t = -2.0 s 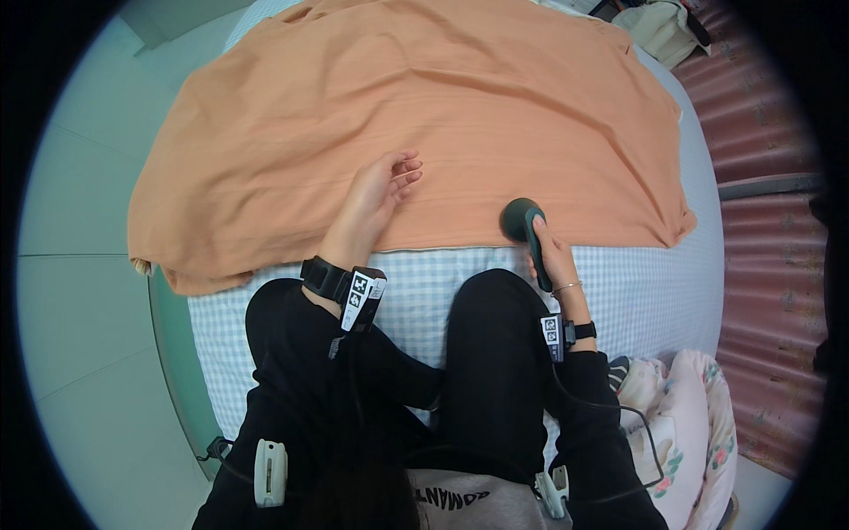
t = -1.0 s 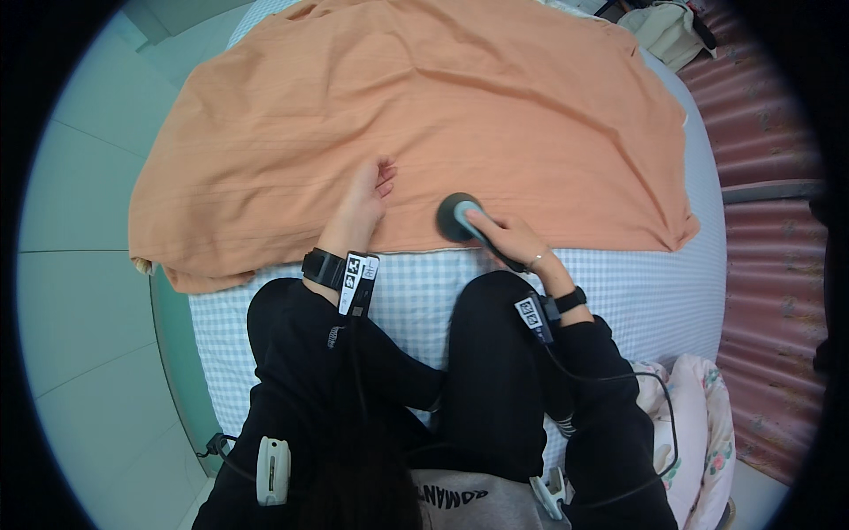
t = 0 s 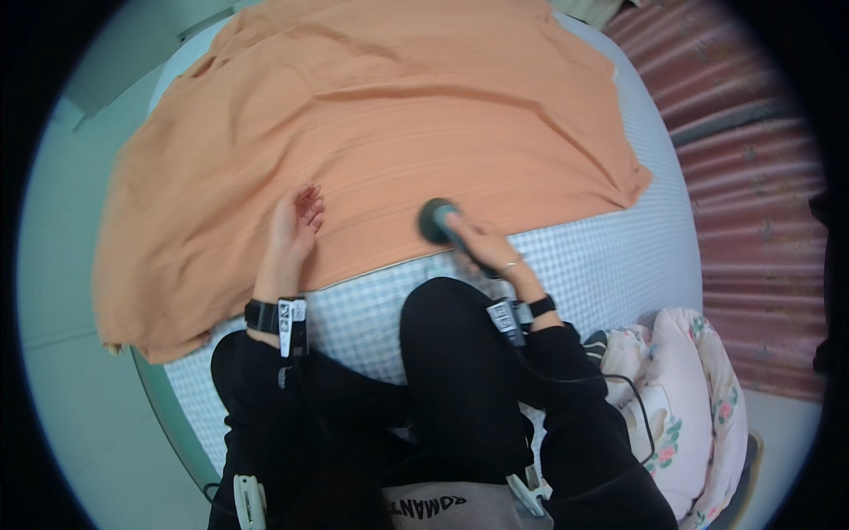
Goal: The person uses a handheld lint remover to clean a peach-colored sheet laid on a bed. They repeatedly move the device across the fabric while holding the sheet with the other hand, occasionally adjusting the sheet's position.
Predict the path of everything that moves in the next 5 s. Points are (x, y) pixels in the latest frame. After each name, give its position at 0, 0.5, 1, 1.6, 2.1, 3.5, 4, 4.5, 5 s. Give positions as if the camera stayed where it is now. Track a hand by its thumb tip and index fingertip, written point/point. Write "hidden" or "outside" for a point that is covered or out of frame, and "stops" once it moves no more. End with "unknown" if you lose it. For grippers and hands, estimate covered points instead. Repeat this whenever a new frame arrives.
dark green handheld lint remover: (446, 227) (531, 225) (510, 229) (587, 218) (570, 203) (437, 150) (338, 170) (336, 165) (452, 127)
left hand: (304, 187)/(314, 185) (336, 199)/(347, 198) (334, 200)/(344, 200) (332, 200)/(344, 201) (329, 199)/(341, 200) (293, 196)/(294, 185) (281, 198)/(278, 186) stops
right hand: (454, 217)/(458, 246) (540, 212)/(533, 240) (521, 220)/(513, 247) (597, 203)/(582, 226) (582, 188)/(569, 216) (439, 127)/(432, 167) (338, 155)/(350, 189) (336, 152)/(353, 186) (454, 109)/(450, 144)

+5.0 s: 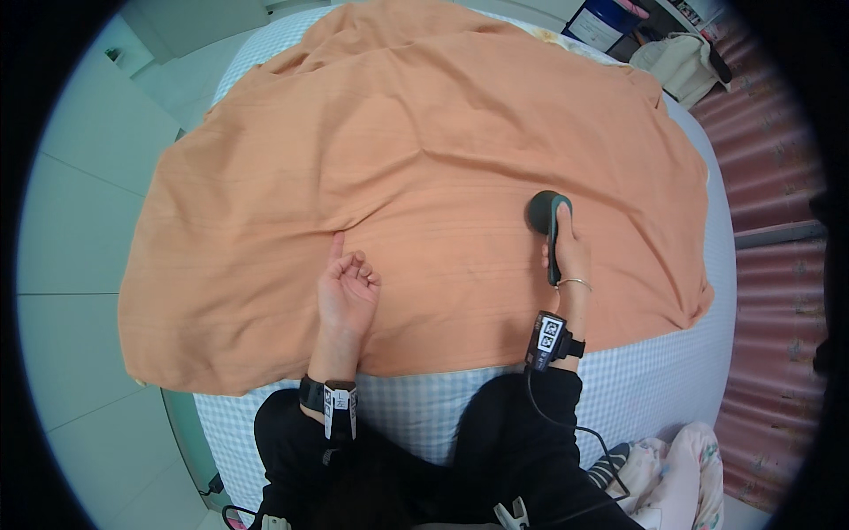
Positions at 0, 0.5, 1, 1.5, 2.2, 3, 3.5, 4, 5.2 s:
dark green handheld lint remover: (550, 221) (413, 219) (520, 206) (441, 215) (602, 226) (605, 228) (574, 210) (435, 203) (594, 227)
left hand: (349, 257)/(342, 233) (343, 251)/(337, 223) (345, 251)/(338, 223) (342, 251)/(337, 223) (336, 251)/(330, 223) (332, 251)/(328, 223) (336, 256)/(331, 226) (340, 256)/(335, 227) (333, 254)/(329, 226)
right hand: (558, 202)/(543, 239) (419, 207)/(422, 247) (533, 188)/(519, 228) (445, 204)/(444, 246) (617, 211)/(594, 237) (618, 212)/(593, 238) (587, 192)/(570, 225) (437, 196)/(438, 235) (612, 212)/(591, 244)

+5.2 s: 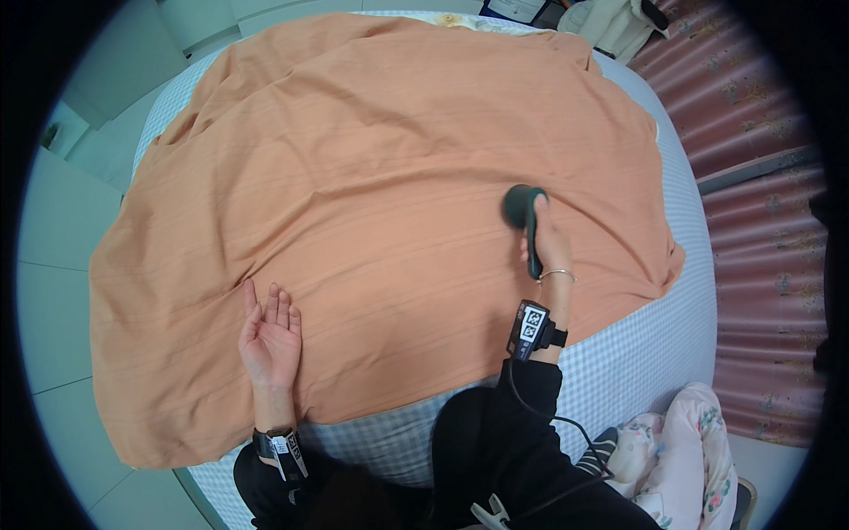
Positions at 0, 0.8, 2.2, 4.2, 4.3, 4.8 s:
dark green handheld lint remover: (527, 216) (505, 205) (365, 243) (604, 276) (609, 276) (545, 307)
left hand: (257, 309)/(250, 279) (257, 308)/(253, 278) (259, 305)/(255, 277) (242, 292)/(241, 269) stops
right hand: (544, 195)/(527, 234) (519, 183)/(501, 223) (367, 227)/(379, 265) (618, 262)/(596, 291) (626, 261)/(603, 289) (557, 300)/(545, 328)

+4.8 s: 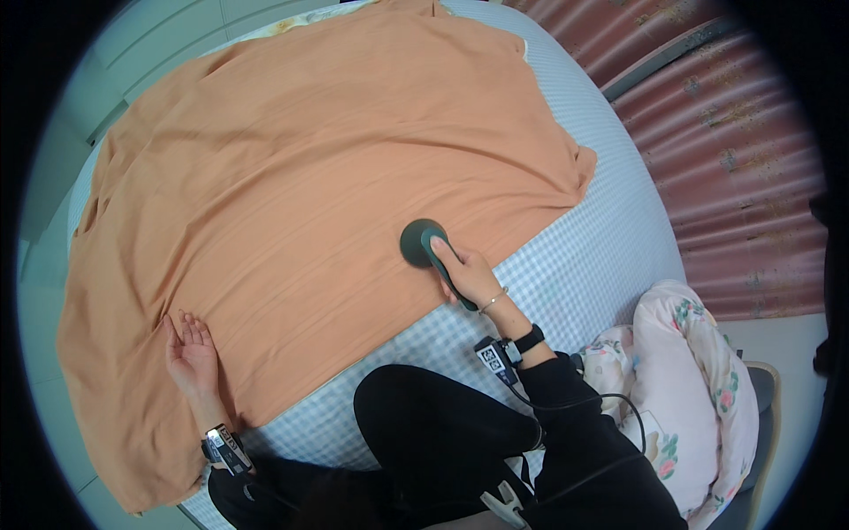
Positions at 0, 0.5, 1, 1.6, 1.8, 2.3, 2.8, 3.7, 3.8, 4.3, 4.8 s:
dark green handheld lint remover: (431, 250) (548, 218) (547, 213) (543, 231) (557, 230) (548, 196) (571, 210) (596, 213) (559, 171) (440, 87) (424, 65)
peach-colored sheet: (300, 201) (300, 201) (300, 201) (300, 201) (300, 201) (274, 188) (270, 188) (295, 218) (295, 208) (296, 199) (304, 215)
left hand: (171, 331)/(167, 313) (171, 330)/(167, 312) (171, 331)/(167, 312) (204, 341)/(208, 330) (248, 389)/(261, 392) (198, 395)/(202, 392) (194, 435)/(195, 423) (183, 302)/(163, 293) (182, 259)/(156, 244) (155, 199)/(152, 201) (182, 163)/(177, 151)
right hand: (438, 240)/(441, 272) (563, 200)/(547, 231) (562, 195)/(545, 225) (560, 223)/(534, 246) (572, 223)/(543, 231) (527, 190)/(536, 202) (554, 211)/(556, 218) (578, 222)/(587, 216) (542, 186)/(557, 174) (443, 109)/(449, 91) (423, 85)/(430, 74)

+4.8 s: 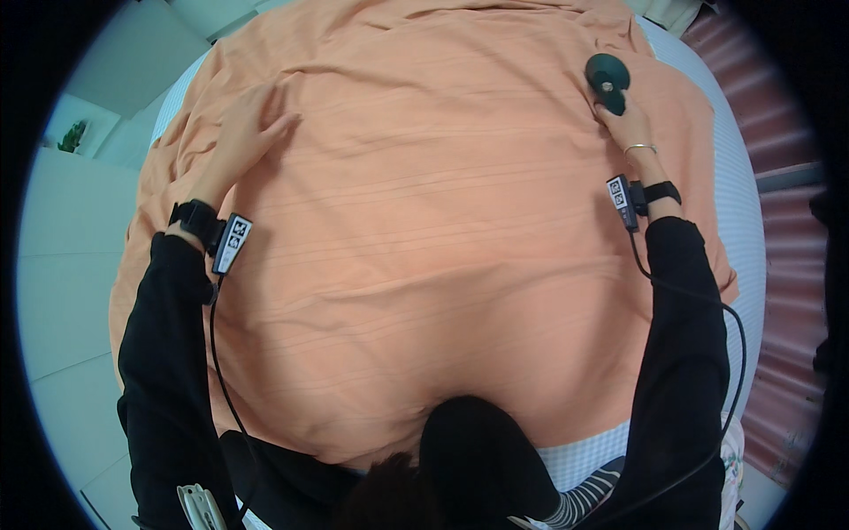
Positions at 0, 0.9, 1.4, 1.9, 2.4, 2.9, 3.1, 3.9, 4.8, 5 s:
dark green handheld lint remover: (608, 82) (642, 56) (656, 104) (687, 93) (720, 201) (702, 284) (715, 287) (687, 339) (449, 344) (455, 346)
peach-colored sheet: (422, 199) (434, 244) (450, 241) (437, 235) (457, 232) (469, 207) (473, 203) (464, 196) (409, 199) (409, 199)
left hand: (285, 107)/(282, 91) (273, 99)/(267, 98) (305, 99)/(302, 85) (317, 92)/(313, 87) (352, 70)/(347, 41) (486, 125)/(497, 91) (477, 113)/(480, 80) (462, 103)/(461, 66) (302, 318)/(303, 297) (304, 319)/(307, 303)
right hand: (601, 105)/(611, 95) (632, 80)/(645, 77) (653, 130)/(657, 112) (683, 118)/(691, 106) (701, 235)/(711, 221) (692, 296)/(709, 286) (698, 300)/(716, 292) (667, 349)/(677, 352) (465, 338)/(455, 371) (471, 341)/(463, 371)

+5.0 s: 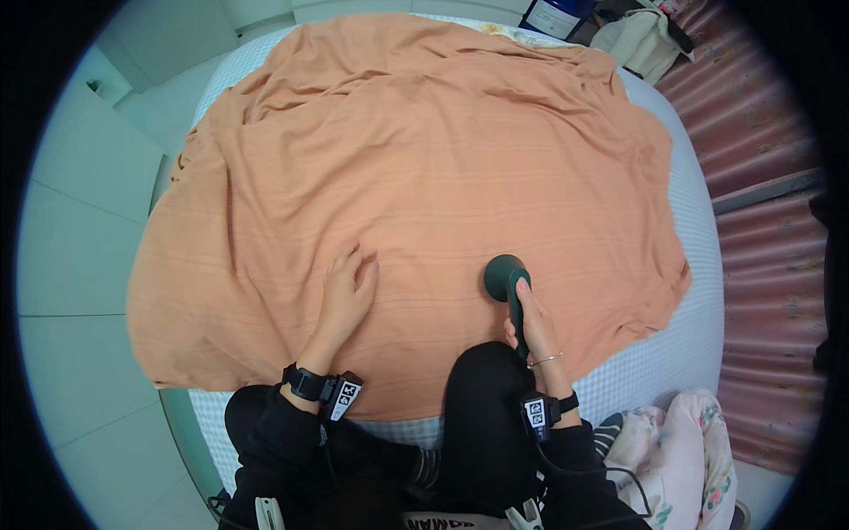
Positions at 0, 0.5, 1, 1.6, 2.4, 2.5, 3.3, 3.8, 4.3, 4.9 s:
dark green handheld lint remover: (508, 288) (519, 261) (527, 235) (426, 238) (393, 182) (393, 164) (357, 152) (321, 195) (391, 138) (418, 164)
left hand: (372, 269)/(371, 257) (369, 255)/(369, 244) (376, 257)/(371, 242) (344, 238)/(327, 222) (295, 226)/(312, 218) (286, 225)/(306, 218) (278, 220)/(283, 208) (269, 222)/(277, 209) stops
right hand: (523, 280)/(511, 310) (533, 249)/(523, 280) (540, 219)/(532, 254) (431, 225)/(432, 262) (395, 162)/(400, 202) (396, 141)/(398, 180) (355, 130)/(359, 169) (319, 179)/(334, 214) (391, 117)/(393, 152) (425, 143)/(424, 185)

